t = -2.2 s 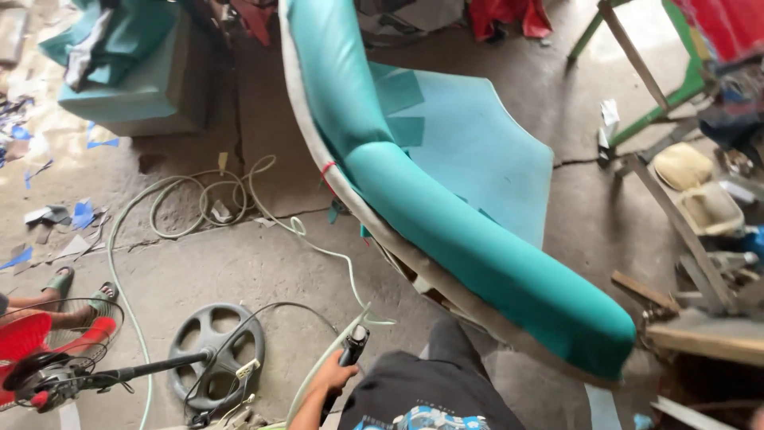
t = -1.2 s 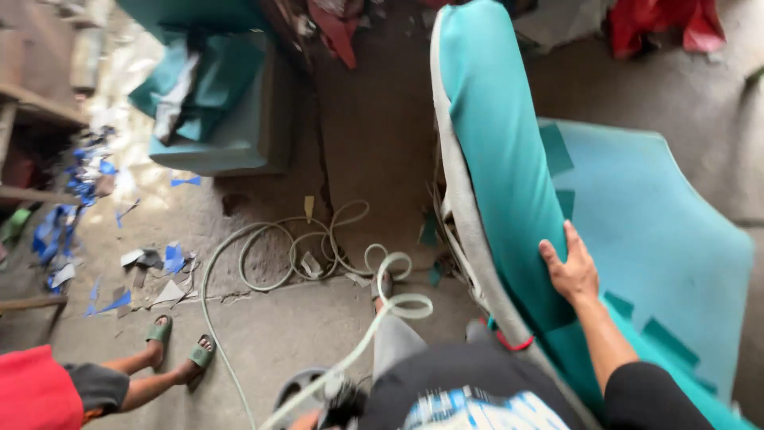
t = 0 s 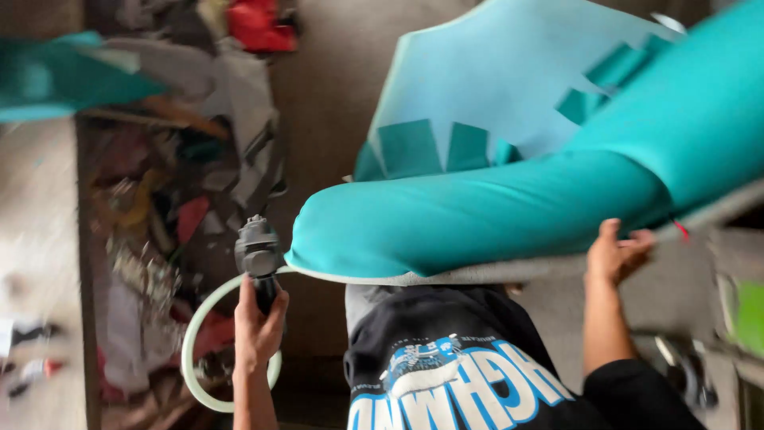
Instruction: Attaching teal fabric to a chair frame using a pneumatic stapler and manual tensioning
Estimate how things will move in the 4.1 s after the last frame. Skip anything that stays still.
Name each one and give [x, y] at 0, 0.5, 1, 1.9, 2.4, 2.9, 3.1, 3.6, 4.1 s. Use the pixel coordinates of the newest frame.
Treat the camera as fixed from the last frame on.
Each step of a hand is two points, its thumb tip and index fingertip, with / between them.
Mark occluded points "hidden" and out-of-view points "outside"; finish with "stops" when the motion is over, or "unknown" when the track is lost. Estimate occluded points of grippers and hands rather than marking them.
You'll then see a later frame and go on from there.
pneumatic stapler: [258, 254] [300, 198] [209, 237] [26, 217] [26, 212] [44, 213] [53, 213] [80, 215] [80, 215]
left hand: [282, 299]/[271, 281] [297, 238]/[289, 197] [227, 268]/[213, 245] [55, 239]/[14, 228] [56, 220]/[11, 218] [206, 283]/[214, 284] [270, 244]/[277, 246] [423, 261]/[429, 249] [436, 216]/[446, 209]
right hand: [610, 219]/[627, 227] [506, 243]/[504, 260] [517, 239]/[522, 251] [514, 240]/[504, 237] [514, 253]/[507, 249] [555, 260]/[542, 263] [552, 244]/[529, 243] [554, 243]/[524, 233] [561, 218]/[525, 209]

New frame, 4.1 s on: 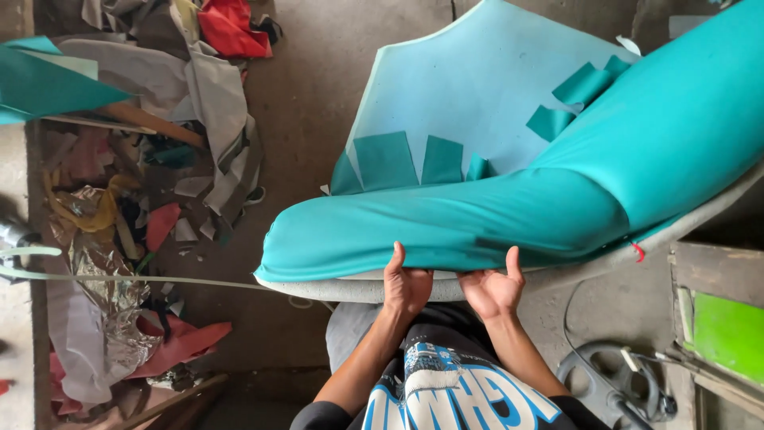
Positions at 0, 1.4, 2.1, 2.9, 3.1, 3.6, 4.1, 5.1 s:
teal fabric chair cover: [501, 217] [501, 217] [494, 228] [488, 221] [488, 219] [477, 209] [471, 212] [443, 217]
left hand: [396, 240]/[408, 230] [408, 245]/[421, 237] [410, 275]/[403, 270] [412, 270]/[414, 283] [413, 269]/[416, 283] [429, 252]/[430, 261] [435, 285]/[438, 290] [230, 307]/[240, 312]
right hand: [516, 245]/[483, 233] [504, 247]/[478, 237] [493, 268]/[483, 276] [448, 275]/[446, 226] [444, 273]/[428, 223] [448, 269]/[423, 209] [447, 279]/[416, 218] [453, 271]/[421, 217]

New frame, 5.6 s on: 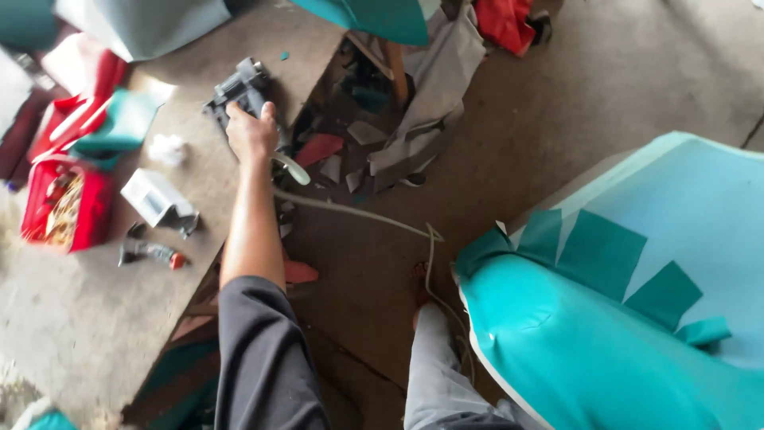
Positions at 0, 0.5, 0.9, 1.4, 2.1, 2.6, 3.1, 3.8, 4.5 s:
pneumatic stapler: [242, 96] [312, 223] outside outside outside outside outside outside outside
teal fabric chair cover: [722, 427] outside outside outside outside outside outside outside outside
left hand: [270, 109]/[249, 117] [313, 212]/[312, 208] outside outside outside outside outside outside outside

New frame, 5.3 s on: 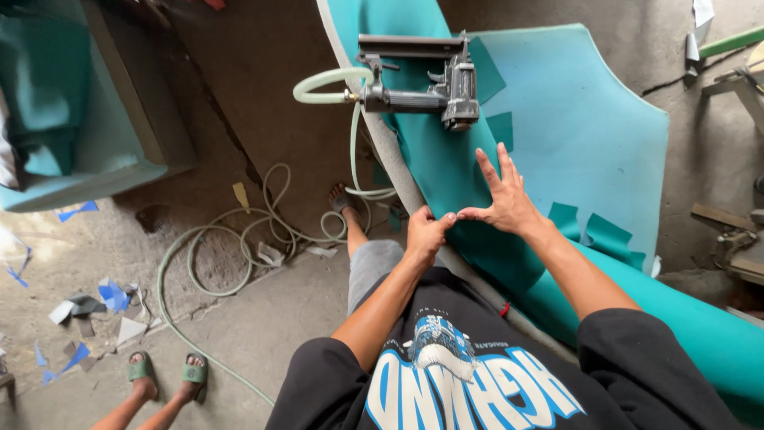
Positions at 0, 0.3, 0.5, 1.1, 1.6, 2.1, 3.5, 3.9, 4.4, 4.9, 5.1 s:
pneumatic stapler: [420, 81] [420, 81] [420, 81] [420, 81] [420, 81] [420, 81] [433, 75] [404, 221] [420, 236] stops
teal fabric chair cover: [483, 209] [485, 209] [477, 207] [482, 211] [482, 217] [477, 212] [490, 191] [490, 187] [494, 190] [499, 191] [501, 195]
left hand: [452, 215]/[444, 217] [444, 221]/[434, 226] [444, 217]/[429, 225] [448, 232]/[444, 218] [460, 249]/[468, 213] [452, 225]/[450, 231] [404, 107]/[429, 64] [387, 254]/[388, 248] [403, 265]/[400, 262] [413, 258]/[409, 254] [405, 262]/[402, 256]
right hand: [456, 218]/[476, 150] [451, 231]/[469, 153] [448, 230]/[470, 152] [450, 227]/[470, 151] [451, 226]/[472, 150] [447, 229]/[469, 150] [441, 227]/[464, 153] [445, 226]/[460, 152] [445, 226]/[459, 153] [449, 230]/[467, 161] [460, 246]/[489, 180]

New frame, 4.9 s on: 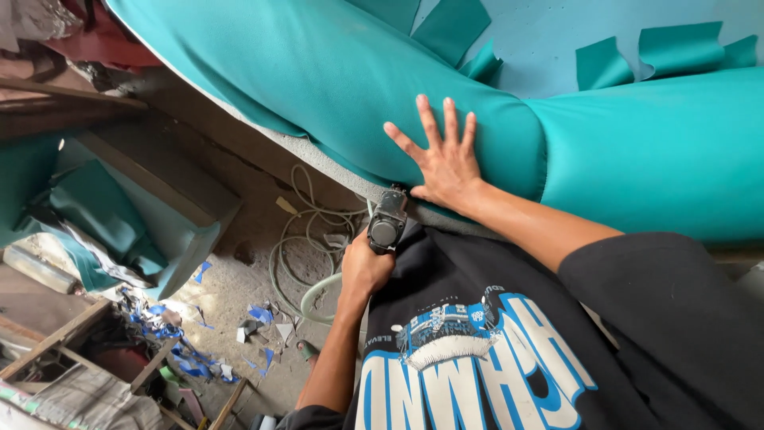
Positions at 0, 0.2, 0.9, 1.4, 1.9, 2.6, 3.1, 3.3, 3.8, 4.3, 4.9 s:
pneumatic stapler: [387, 221] [385, 220] [420, 230] [415, 232] [446, 240] [471, 249] [456, 262] [392, 253] [281, 195] [294, 161] [285, 186]
teal fabric chair cover: [448, 129] [453, 130] [459, 126] [468, 134] [467, 136] [474, 137] [464, 144] [451, 151] [418, 139] [411, 127] [411, 132]
left hand: [388, 251]/[387, 244] [386, 254]/[385, 246] [419, 256]/[416, 253] [419, 265]/[414, 259] [445, 267]/[442, 266] [470, 280]/[467, 274] [450, 293]/[442, 253] [410, 277]/[389, 252] [330, 198]/[274, 202] [348, 160]/[295, 171] [310, 196]/[298, 200]
right hand: [420, 195]/[387, 125] [441, 204]/[426, 128] [442, 201]/[428, 128] [468, 211]/[460, 138] [468, 210]/[461, 139] [484, 213]/[465, 142] [477, 211]/[465, 139] [428, 183]/[426, 117] [366, 169]/[328, 109] [366, 172]/[323, 104] [366, 167]/[322, 103]

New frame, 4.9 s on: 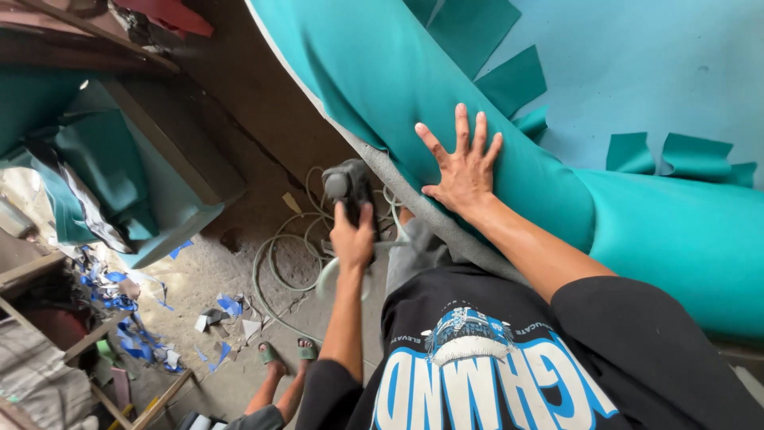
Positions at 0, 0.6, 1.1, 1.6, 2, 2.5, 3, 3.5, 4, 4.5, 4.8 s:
pneumatic stapler: [349, 191] [380, 198] [384, 190] [401, 207] [404, 206] [420, 221] [427, 222] [333, 184] [265, 51] [269, 62] [270, 60]
teal fabric chair cover: [489, 173] [498, 160] [504, 157] [510, 160] [511, 158] [514, 164] [514, 165] [495, 165] [450, 140] [457, 138] [468, 143]
left hand: [370, 207]/[352, 207] [378, 231]/[373, 225] [380, 221]/[378, 218] [400, 233]/[394, 231] [398, 233]/[397, 232] [411, 253]/[409, 251] [418, 251]/[417, 245] [349, 216]/[319, 195] [306, 63]/[305, 67] [323, 46]/[328, 65] [331, 76]/[312, 74]
right hand: [429, 192]/[417, 125] [429, 191]/[417, 124] [430, 190]/[419, 125] [431, 189]/[419, 124] [439, 199]/[428, 131] [447, 206]/[447, 140] [451, 207]/[447, 140] [416, 164]/[430, 102] [336, 115]/[335, 75] [353, 98]/[358, 93] [354, 93]/[364, 91]

